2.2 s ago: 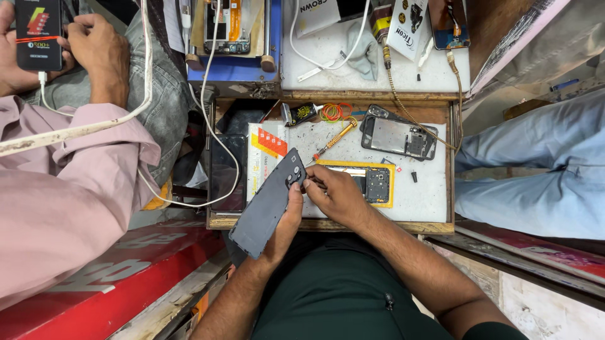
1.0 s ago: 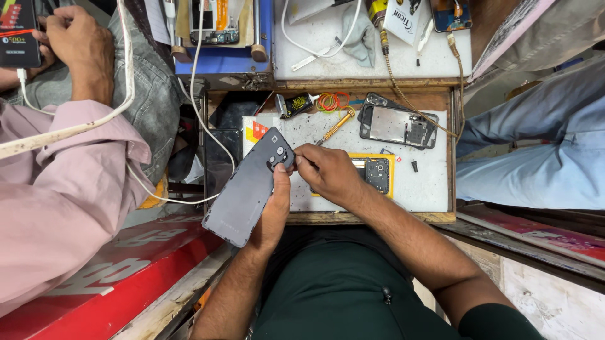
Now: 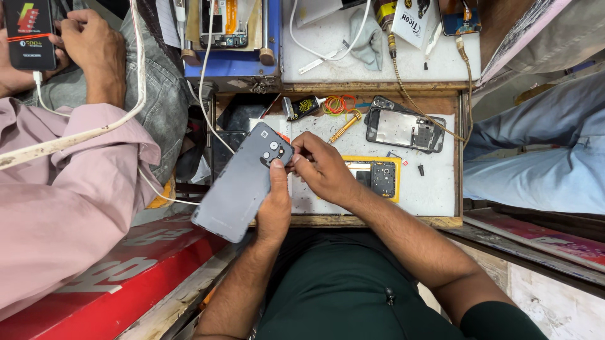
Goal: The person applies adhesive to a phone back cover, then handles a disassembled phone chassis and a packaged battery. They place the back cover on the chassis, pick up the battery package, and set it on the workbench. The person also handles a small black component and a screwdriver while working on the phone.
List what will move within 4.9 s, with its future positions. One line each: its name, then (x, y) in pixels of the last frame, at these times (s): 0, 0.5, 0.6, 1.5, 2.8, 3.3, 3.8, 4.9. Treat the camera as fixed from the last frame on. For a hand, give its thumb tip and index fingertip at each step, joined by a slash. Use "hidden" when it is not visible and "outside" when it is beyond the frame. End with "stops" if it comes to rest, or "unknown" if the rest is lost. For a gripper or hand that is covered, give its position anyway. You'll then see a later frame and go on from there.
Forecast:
dark grey phone back cover: (242, 182) (259, 190) (262, 191) (216, 184) (243, 190) (258, 193) (246, 192) (233, 193)
left hand: (278, 164)/(287, 154) (285, 167)/(283, 160) (286, 168)/(283, 161) (253, 163)/(259, 157) (278, 172)/(277, 160) (284, 176)/(280, 163) (279, 175)/(276, 162) (272, 176)/(272, 166)
right hand: (296, 158)/(296, 156) (294, 159)/(293, 154) (294, 157)/(294, 153) (313, 133)/(316, 137) (292, 160)/(290, 152) (302, 154)/(303, 150) (294, 159)/(291, 148) (303, 159)/(297, 150)

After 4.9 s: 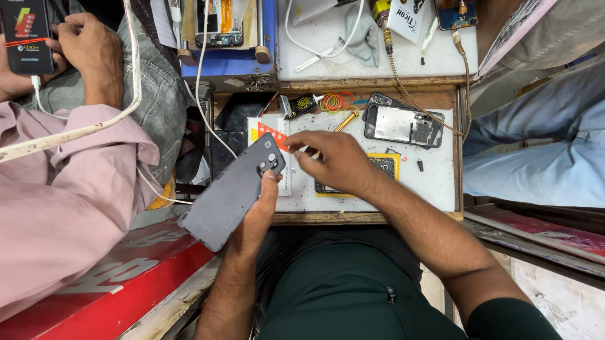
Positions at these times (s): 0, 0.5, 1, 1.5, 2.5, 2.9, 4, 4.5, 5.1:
dark grey phone back cover: (233, 192) (238, 202) (230, 193) (271, 189) (358, 322) (358, 178) (353, 179) stops
left hand: (270, 174)/(271, 164) (267, 176)/(266, 167) (271, 177)/(275, 165) (275, 194)/(276, 189) outside/(388, 318) (352, 202)/(364, 175) (349, 208)/(361, 178) (337, 202)/(340, 177) (337, 194)/(342, 175)
right hand: (301, 156)/(295, 147) (303, 148)/(304, 145) (291, 154)/(283, 138) (327, 166)/(323, 161) (470, 196)/(457, 184) (417, 183)/(415, 174) (382, 199)/(385, 177) (384, 201)/(383, 176) (387, 196)/(385, 174)

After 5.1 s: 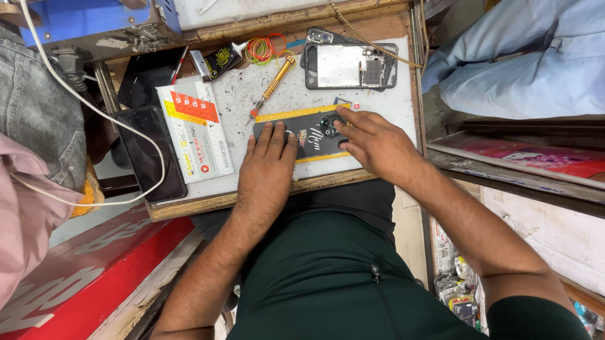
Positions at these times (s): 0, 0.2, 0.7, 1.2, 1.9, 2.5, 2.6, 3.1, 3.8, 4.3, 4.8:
black phone chassis with printed screen film: hidden hidden hidden hidden hidden hidden hidden (306, 137) (280, 119) (295, 106) (295, 125)
left hand: (288, 157)/(289, 135) (289, 166)/(288, 135) (314, 161)/(318, 123) (319, 160)/(318, 124) (272, 156)/(268, 141) (286, 148)/(273, 113) (287, 147)/(275, 112) (289, 150)/(278, 138) (302, 148)/(264, 77) (319, 144)/(259, 71) (260, 90)/(258, 78)
right hand: (344, 150)/(338, 125) (340, 150)/(338, 125) (338, 147)/(337, 127) (338, 152)/(336, 128) (338, 157)/(337, 130) (319, 160)/(301, 127) (314, 159)/(298, 126) (317, 143)/(318, 121) (310, 120)/(308, 74) (318, 128)/(310, 99) (319, 117)/(305, 101)

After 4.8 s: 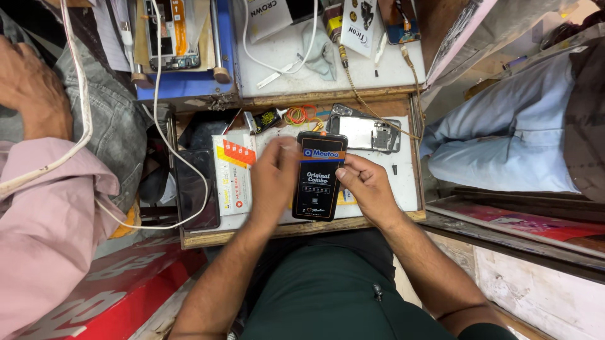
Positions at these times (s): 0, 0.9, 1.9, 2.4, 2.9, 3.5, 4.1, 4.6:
black phone chassis with printed screen film: (319, 177) (323, 185) (281, 204) (274, 198) (334, 223) (357, 171) (341, 190) (334, 221)
orange rubber band: hidden hidden hidden (310, 118) (366, 186) (377, 163) (352, 167) (357, 213)
left hand: (297, 147)/(294, 138) (305, 183)/(287, 149) (282, 202)/(274, 192) (274, 191)/(273, 177) (338, 216)/(347, 206) (348, 183)/(359, 170) (341, 175)/(347, 165) (339, 216)/(344, 205)
right hand: (340, 172)/(329, 158) (342, 189)/(309, 180) (311, 155)/(305, 149) (317, 126)/(315, 125) (371, 180)/(366, 187) (427, 187)/(384, 154) (371, 178)/(379, 152) (374, 176)/(349, 185)

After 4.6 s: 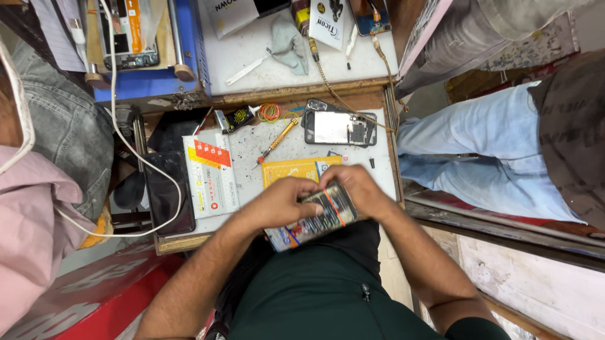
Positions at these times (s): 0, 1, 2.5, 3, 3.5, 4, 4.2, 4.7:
black phone chassis with printed screen film: (312, 217) (239, 167) (347, 148) (346, 165) (357, 179) (411, 161) (484, 156) (560, 164)
orange rubber band: (335, 208) (253, 197) hidden (332, 196) (347, 212) (418, 189) (486, 190) (561, 186)
yellow rubber band: hidden (289, 125) (380, 125) (358, 138) (365, 144) (404, 121) (485, 115) hidden
left hand: (317, 212)/(322, 201) (229, 159)/(226, 149) (343, 162)/(350, 150) (349, 152)/(352, 136) (359, 160)/(364, 150) (340, 157)/(343, 146) (276, 180)/(278, 172) (207, 193)/(204, 185)
right hand: (348, 170)/(326, 180) (281, 130)/(289, 122) (439, 130)/(382, 103) (381, 148)/(383, 146) (391, 138)/(391, 126) (425, 156)/(417, 141) (497, 154)/(486, 136) (572, 128)/(554, 131)

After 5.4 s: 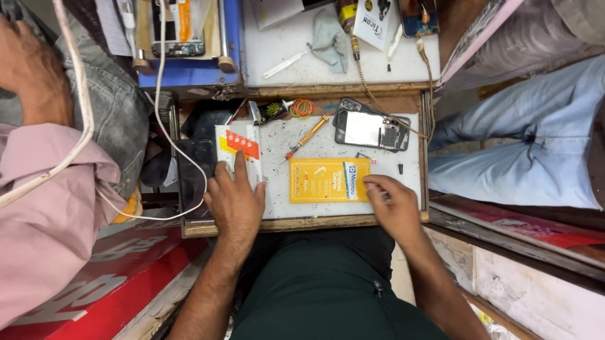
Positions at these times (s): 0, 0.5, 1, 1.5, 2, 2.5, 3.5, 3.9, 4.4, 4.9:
yellow Meetoo package: (330, 180) (330, 190) (260, 189) (256, 186) (259, 184) (249, 169) (244, 159) stops
left hand: (263, 188)/(238, 155) (293, 199)/(284, 170) (229, 170)/(222, 155) (254, 189)/(250, 176) (221, 65)/(186, 35) (208, 35)/(184, 21) (210, 24)/(187, 12) (206, 40)/outside (172, 164)/(162, 150) (23, 125)/outside
right hand: (370, 185)/(369, 177) (359, 192)/(357, 180) (389, 89)/(393, 72) (387, 12)/outside (365, 117)/(365, 96) (279, 207)/(268, 180) (304, 208)/(296, 202) (317, 209)/(310, 203) (336, 206)/(332, 211) (336, 196)/(330, 195)

